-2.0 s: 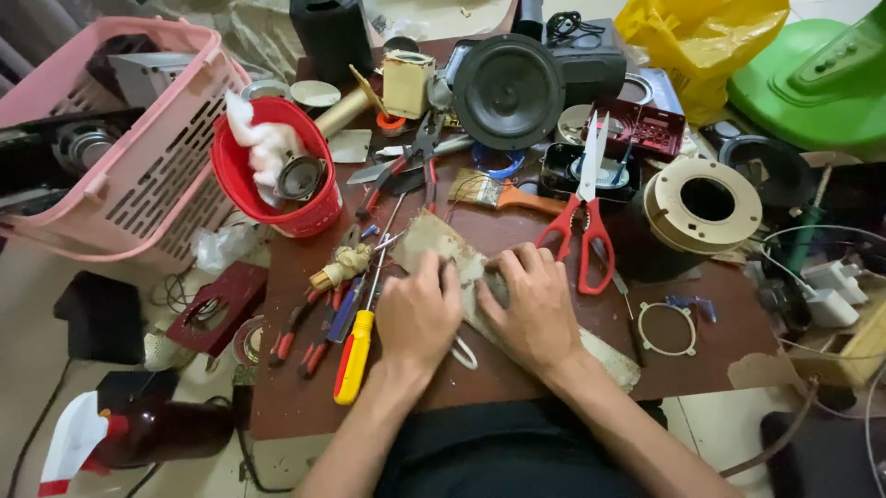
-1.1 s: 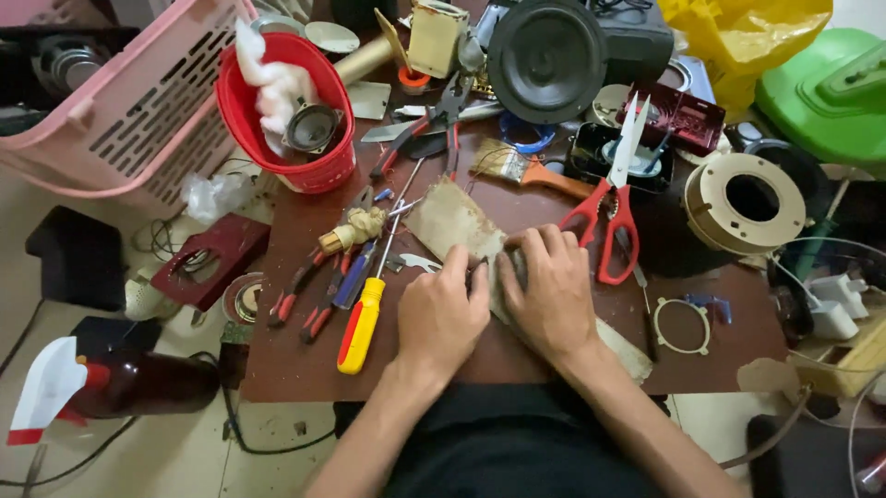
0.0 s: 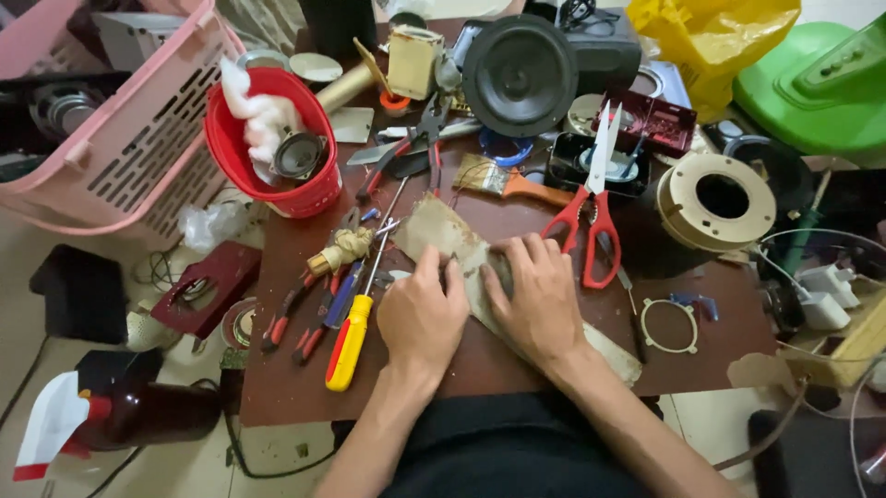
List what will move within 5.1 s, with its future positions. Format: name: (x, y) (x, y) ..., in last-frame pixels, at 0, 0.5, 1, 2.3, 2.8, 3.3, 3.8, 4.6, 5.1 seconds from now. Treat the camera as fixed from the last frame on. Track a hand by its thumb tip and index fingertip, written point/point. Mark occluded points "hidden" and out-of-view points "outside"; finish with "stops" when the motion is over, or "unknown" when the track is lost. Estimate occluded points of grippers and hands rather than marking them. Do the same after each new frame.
small metal piece: (444, 261) (454, 264) (452, 262) (483, 235) (466, 243) hidden hidden hidden hidden
left hand: (455, 269)/(448, 271) (462, 272)/(450, 278) (463, 274)/(453, 263) (490, 245)/(480, 260) (476, 251)/(471, 247) (479, 241)/(470, 243) (475, 231)/(464, 233) (461, 210)/(451, 211) (477, 225)/(463, 224)
right hand: (483, 270)/(493, 253) (487, 268)/(494, 257) (496, 271)/(491, 259) (493, 267)/(501, 224) (477, 283)/(484, 244) (476, 286)/(492, 241) (482, 285)/(492, 248) stops

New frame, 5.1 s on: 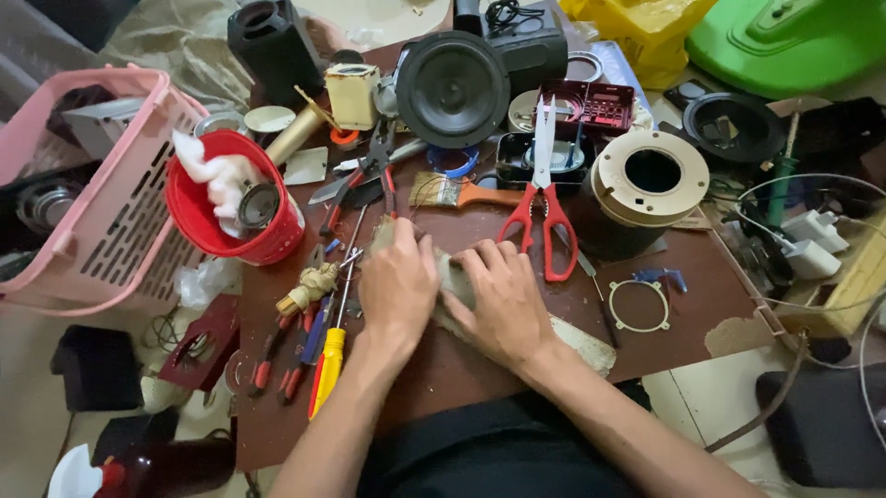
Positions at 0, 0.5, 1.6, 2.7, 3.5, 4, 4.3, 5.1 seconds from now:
left hand: (431, 243)/(419, 244) (413, 259)/(400, 256) (420, 259)/(405, 253) (399, 239)/(380, 234) (413, 259)/(400, 252) (419, 255)/(402, 250) stops

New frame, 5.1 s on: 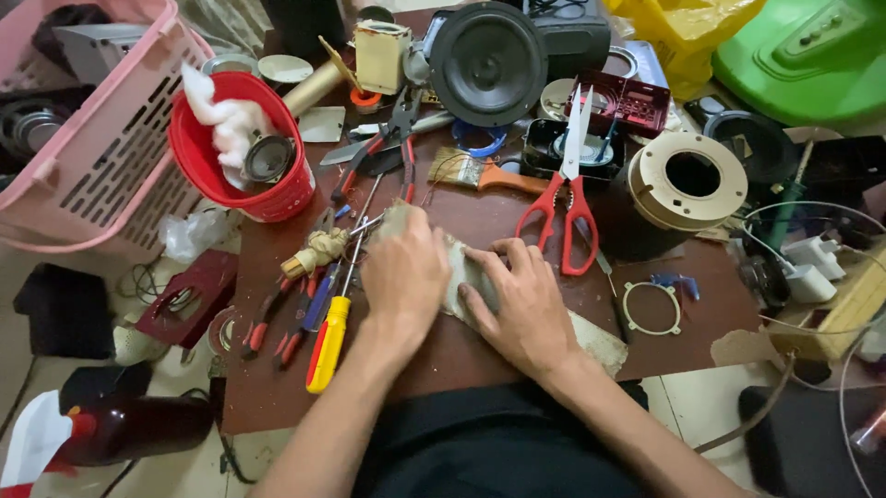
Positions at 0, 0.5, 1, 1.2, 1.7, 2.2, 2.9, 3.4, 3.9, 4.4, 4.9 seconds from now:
long stained beige sanding strip: (496, 289) (495, 292) (495, 290) (494, 289) (493, 290) (502, 259) (494, 237) (488, 246) (484, 244) (479, 250) (470, 257)
small metal piece: hidden hidden hidden hidden (411, 225) (400, 232) (399, 225) (436, 226) (420, 213) (420, 218) (407, 217)
left hand: (441, 235)/(425, 229) (424, 214)/(407, 215) (444, 231)/(425, 229) (424, 214)/(411, 216) (425, 222)/(417, 222) (417, 237)/(415, 244) (407, 230)/(410, 232) (440, 234)/(448, 241) (423, 220)/(433, 224) (424, 225)/(431, 231) (409, 225)/(414, 222)
right hand: (464, 288)/(467, 253) (463, 289)/(467, 254) (464, 289)/(467, 254) (463, 289)/(467, 256) (472, 307)/(500, 260) (512, 229)/(507, 249) (487, 212)/(489, 221) (489, 222)/(490, 222) (484, 221)/(487, 221) (481, 232)/(485, 233) (464, 237)/(475, 243)

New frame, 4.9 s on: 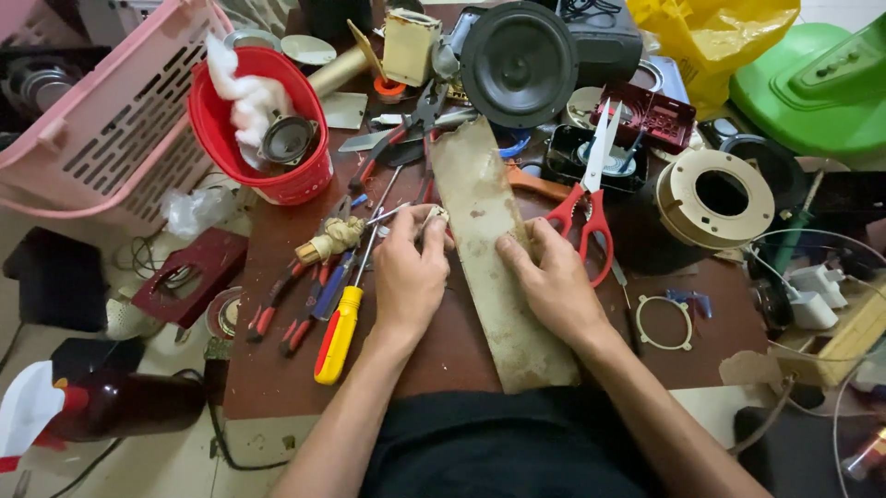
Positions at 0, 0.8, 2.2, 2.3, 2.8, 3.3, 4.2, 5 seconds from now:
small metal piece: (436, 213) (413, 206) (447, 230) (446, 226) (442, 227) (453, 235) (453, 235) (444, 227)
left hand: (439, 221)/(442, 219) (418, 209)/(415, 208) (458, 237)/(449, 242) (462, 238)/(454, 242) (452, 233)/(447, 239) (463, 245)/(454, 249) (466, 247)/(456, 248) (456, 237)/(447, 241)
right hand: (492, 238)/(501, 245) (461, 305)/(515, 204) (477, 292)/(491, 241) stops

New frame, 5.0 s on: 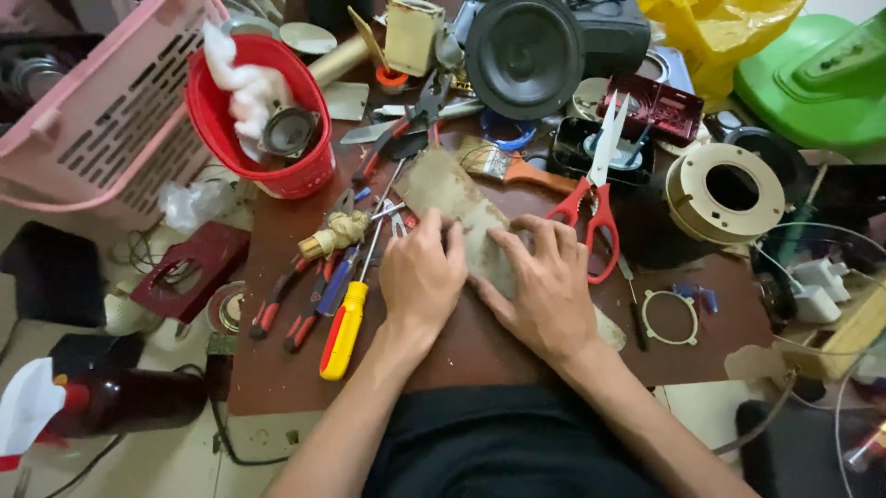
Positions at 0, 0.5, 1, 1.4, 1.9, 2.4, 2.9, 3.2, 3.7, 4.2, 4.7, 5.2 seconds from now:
small metal piece: (447, 221) (447, 216) (467, 225) (447, 211) (452, 212) (450, 215) (462, 222) hidden hidden hidden hidden hidden
left hand: (460, 231)/(450, 236) (463, 223)/(455, 231) (479, 235)/(468, 238) (460, 218)/(451, 225) (465, 222)/(455, 227) (462, 226)/(455, 233) (474, 231)/(464, 233) (469, 231)/(460, 236) (470, 236)/(458, 239) (468, 232)/(456, 239) (473, 240)/(464, 246) (489, 235)/(477, 240)

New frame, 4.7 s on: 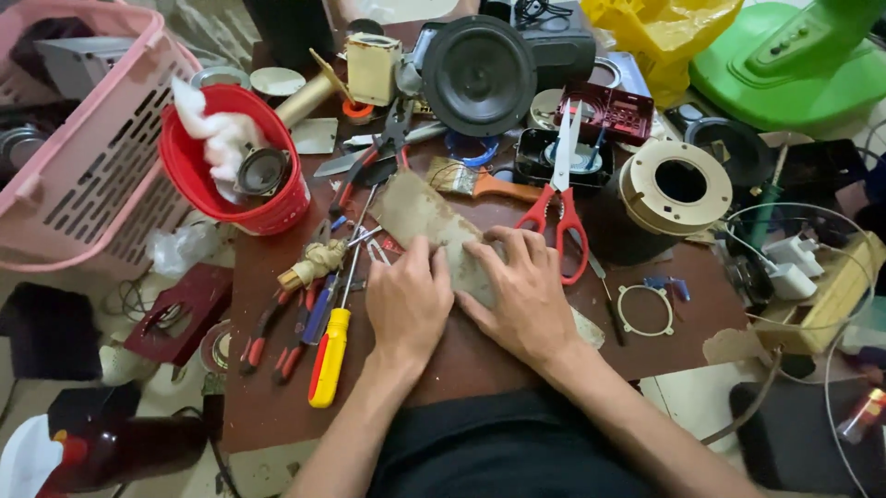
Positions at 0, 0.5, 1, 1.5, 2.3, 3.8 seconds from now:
long stained beige sanding strip: (480, 261) (480, 261) (481, 262) (478, 264) (475, 264) (474, 222)
left hand: (444, 257)/(436, 264) (458, 250)/(447, 256) (454, 248)/(447, 249) (446, 249)/(437, 252) (424, 245)/(415, 251) (400, 239)/(400, 235)
right hand: (461, 300)/(468, 249) (465, 299)/(470, 247) (461, 299)/(468, 248) (464, 300)/(469, 249) (457, 297)/(467, 248) (488, 312)/(539, 275)

